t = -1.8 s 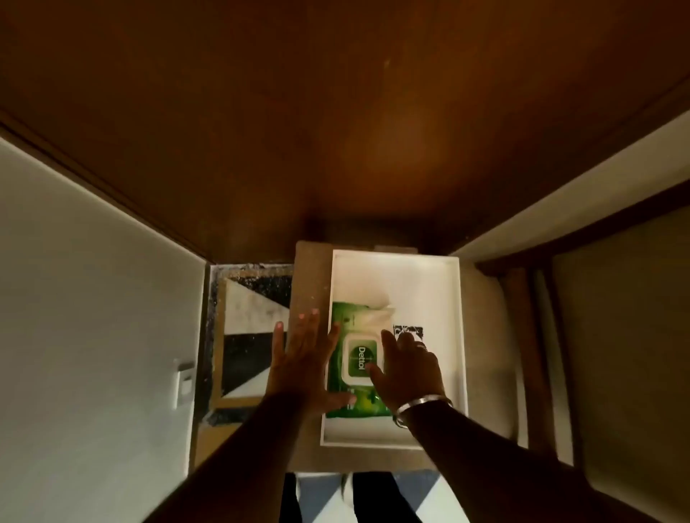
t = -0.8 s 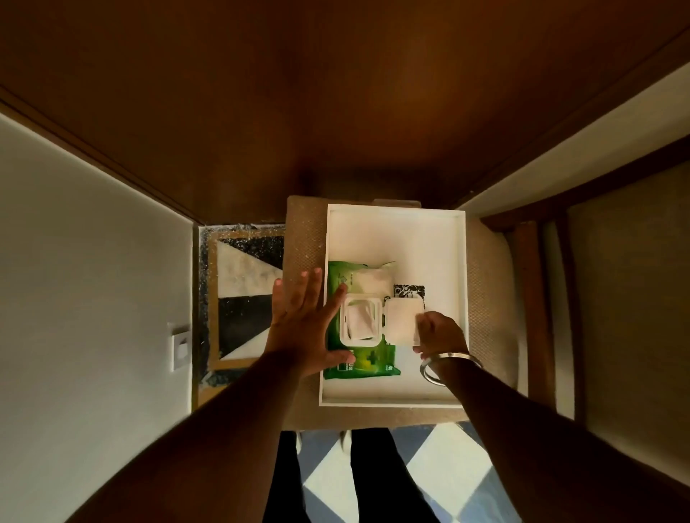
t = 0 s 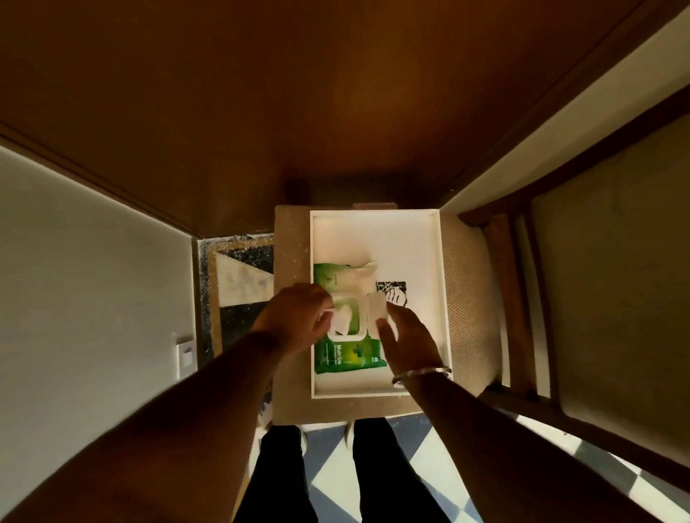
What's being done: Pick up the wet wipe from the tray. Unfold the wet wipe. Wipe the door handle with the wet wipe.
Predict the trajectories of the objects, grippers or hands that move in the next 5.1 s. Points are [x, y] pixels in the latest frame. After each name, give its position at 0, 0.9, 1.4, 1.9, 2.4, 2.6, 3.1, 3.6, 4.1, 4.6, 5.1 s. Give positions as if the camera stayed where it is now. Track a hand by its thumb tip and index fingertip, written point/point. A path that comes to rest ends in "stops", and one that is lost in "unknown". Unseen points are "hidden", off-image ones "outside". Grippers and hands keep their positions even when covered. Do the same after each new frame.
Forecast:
white wet wipe: [341, 318] [183, 201] hidden hidden hidden hidden hidden hidden outside outside hidden
green wet wipe pack with flip lid: [348, 318] [347, 377] hidden hidden hidden hidden hidden hidden hidden hidden hidden
left hand: [334, 316]/[328, 314] [119, 212]/[131, 195] unknown
right hand: [379, 319]/[384, 301] [198, 208]/[217, 167] unknown

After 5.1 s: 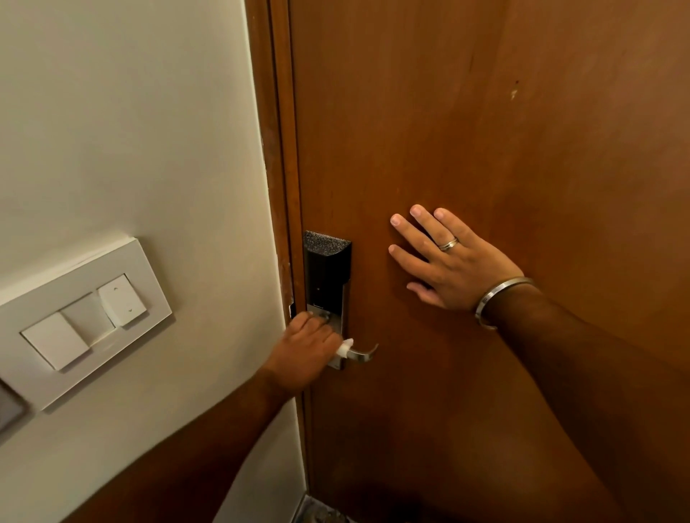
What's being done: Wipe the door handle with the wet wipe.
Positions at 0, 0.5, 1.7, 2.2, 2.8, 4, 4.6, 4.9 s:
white wet wipe: [344, 348] [340, 348] [319, 331] [322, 335] [350, 358] [320, 353] [343, 335] [345, 344]
left hand: [335, 358]/[335, 349] [322, 355]/[324, 346] [314, 340]/[316, 334] [303, 349]/[317, 327] [324, 368]/[342, 347] [307, 346]/[328, 326] [335, 343]/[318, 333] [330, 356]/[337, 329]

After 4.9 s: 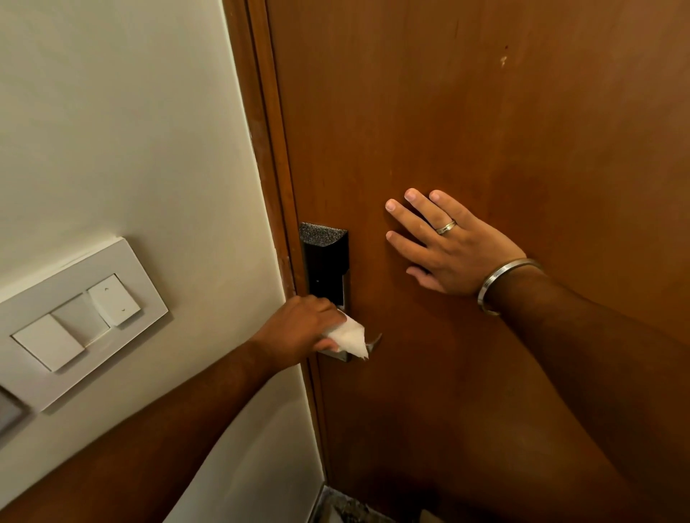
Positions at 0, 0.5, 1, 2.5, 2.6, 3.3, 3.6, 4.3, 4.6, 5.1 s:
white wet wipe: [348, 335] [344, 352] [375, 355] [321, 321] [320, 324] [322, 328] [324, 325] [362, 346] [338, 340] [343, 339]
left hand: [334, 348]/[340, 320] [337, 347]/[334, 328] [371, 358]/[359, 350] [305, 339]/[313, 312] [306, 344]/[312, 320] [312, 336]/[320, 318] [302, 345]/[317, 317] [337, 361]/[355, 339] [318, 344]/[330, 331] [317, 344]/[324, 334]

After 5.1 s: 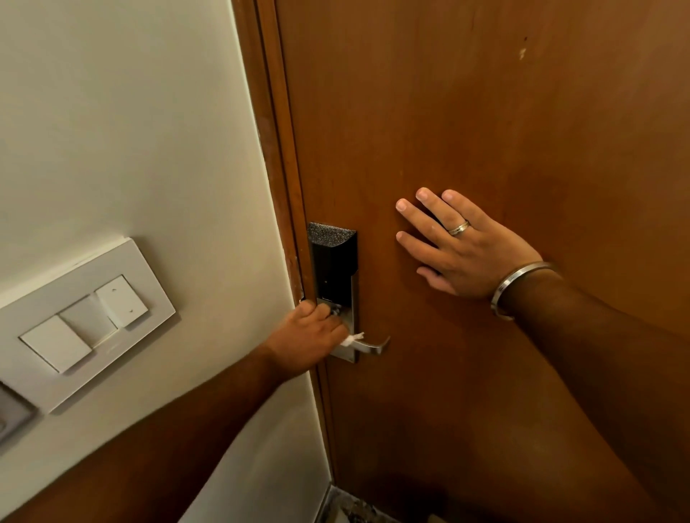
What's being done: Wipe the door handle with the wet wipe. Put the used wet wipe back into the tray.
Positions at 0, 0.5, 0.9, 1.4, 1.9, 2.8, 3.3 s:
white wet wipe: [351, 340] [358, 341] [392, 346] [331, 320] [371, 347] [376, 373] outside
left hand: [325, 345]/[331, 335] [336, 356]/[349, 332] [369, 374]/[384, 342] [317, 335]/[331, 310] [338, 361]/[364, 331] [368, 383]/[392, 367] outside/[522, 446]
right hand: [419, 260]/[402, 218] [419, 260]/[402, 219] [420, 259]/[403, 219] [420, 260]/[403, 219] [419, 261]/[403, 221] [436, 366]/[428, 359] outside

